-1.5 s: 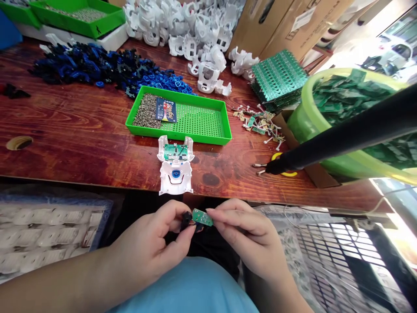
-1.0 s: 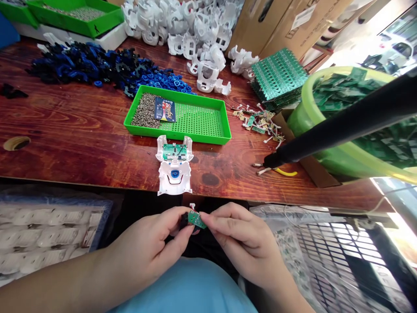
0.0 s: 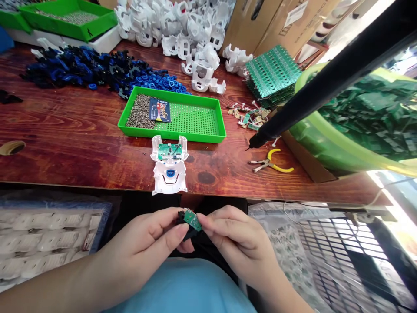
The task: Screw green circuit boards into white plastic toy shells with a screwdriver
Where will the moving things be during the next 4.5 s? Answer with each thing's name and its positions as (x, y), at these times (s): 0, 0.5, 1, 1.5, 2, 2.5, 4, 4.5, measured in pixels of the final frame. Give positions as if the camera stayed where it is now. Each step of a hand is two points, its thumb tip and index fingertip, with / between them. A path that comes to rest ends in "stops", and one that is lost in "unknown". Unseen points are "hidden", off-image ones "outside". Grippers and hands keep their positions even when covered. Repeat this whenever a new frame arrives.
small green circuit board with red wire: (192, 221) (187, 222) (187, 224) (186, 223) (194, 239) (197, 237) (198, 231) (196, 225)
small black plastic bracket: (182, 218) (178, 219) (178, 221) (179, 220) (188, 241) (191, 240) (190, 229) (188, 223)
left hand: (185, 227)/(199, 225) (183, 225)/(195, 226) (186, 227)/(195, 227) (183, 229)/(193, 230) (185, 246)/(199, 230) (188, 249)/(198, 226) (188, 237)/(205, 225) (191, 233)/(208, 225)
right hand: (211, 231)/(195, 220) (209, 233)/(190, 223) (208, 234)/(190, 222) (196, 235)/(190, 225) (202, 247)/(202, 236) (205, 244)/(204, 237) (207, 239)/(205, 235) (205, 237)/(203, 233)

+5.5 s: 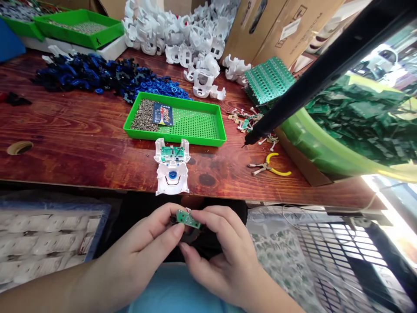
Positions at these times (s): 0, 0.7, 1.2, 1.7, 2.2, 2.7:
small green circuit board with red wire: (188, 220) (176, 152) (174, 179) (165, 202) (153, 203) (160, 210)
small black plastic bracket: (190, 233) (176, 158) (174, 187) (167, 209) (157, 211) (160, 214)
white plastic toy shell with circuit board: (172, 167) (172, 167) (170, 179) (167, 196) (160, 194) (164, 198)
left hand: (182, 224)/(196, 218) (142, 195)/(147, 170) (162, 183)/(169, 170) (166, 206)/(168, 178) (161, 202)/(161, 169) (160, 213)/(155, 176)
right hand: (190, 245)/(194, 217) (178, 165)/(177, 147) (178, 196)/(174, 174) (173, 222)/(169, 201) (165, 223)/(157, 201) (172, 210)/(174, 198)

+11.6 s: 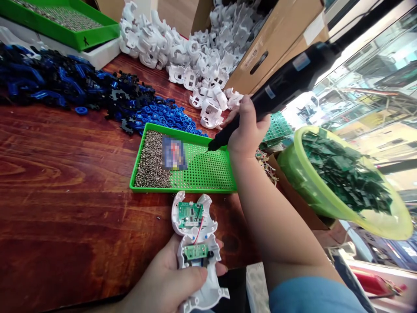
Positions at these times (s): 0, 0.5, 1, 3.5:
black electric screwdriver: (277, 91) (295, 91) hidden (340, 112)
left hand: (218, 266)/(212, 238) (218, 262)/(210, 237) (218, 262)/(211, 228) (222, 260)/(211, 238)
right hand: (245, 98)/(244, 105) (264, 94)/(262, 102) unknown

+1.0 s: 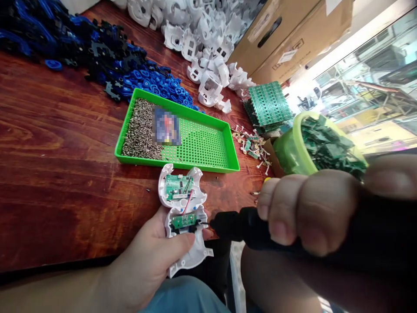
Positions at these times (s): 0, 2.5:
left hand: (206, 229)/(202, 201) (210, 226)/(201, 210)

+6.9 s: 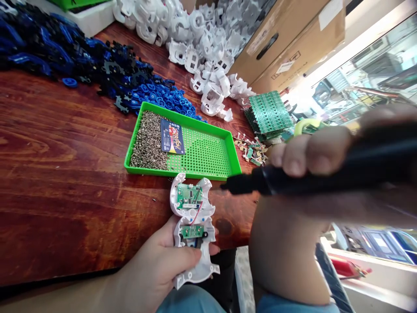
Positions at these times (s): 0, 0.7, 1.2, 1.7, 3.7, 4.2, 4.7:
small green circuit board with red wire: (192, 231) (194, 231) (195, 230) (193, 230) (193, 234) (197, 276) hidden
small black plastic bracket: (195, 240) (199, 238) (200, 237) (196, 238) hidden (200, 283) hidden
white plastic toy shell with circuit board: (194, 225) (195, 224) (196, 222) (194, 225) (194, 226) (200, 262) (222, 305)
black electric screwdriver: (326, 170) (290, 83) (286, 85) (335, 99) (287, 282) (349, 232) (386, 201)
left hand: (209, 246)/(210, 224) (214, 242)/(209, 221) (219, 246)/(208, 219) (216, 246)/(209, 220) (208, 246)/(216, 215) (214, 277)/(213, 248) outside/(224, 267)
right hand: (399, 106)/(346, 115) (266, 80)/(262, 93) (262, 85)/(258, 93) (319, 83)/(305, 89) unknown

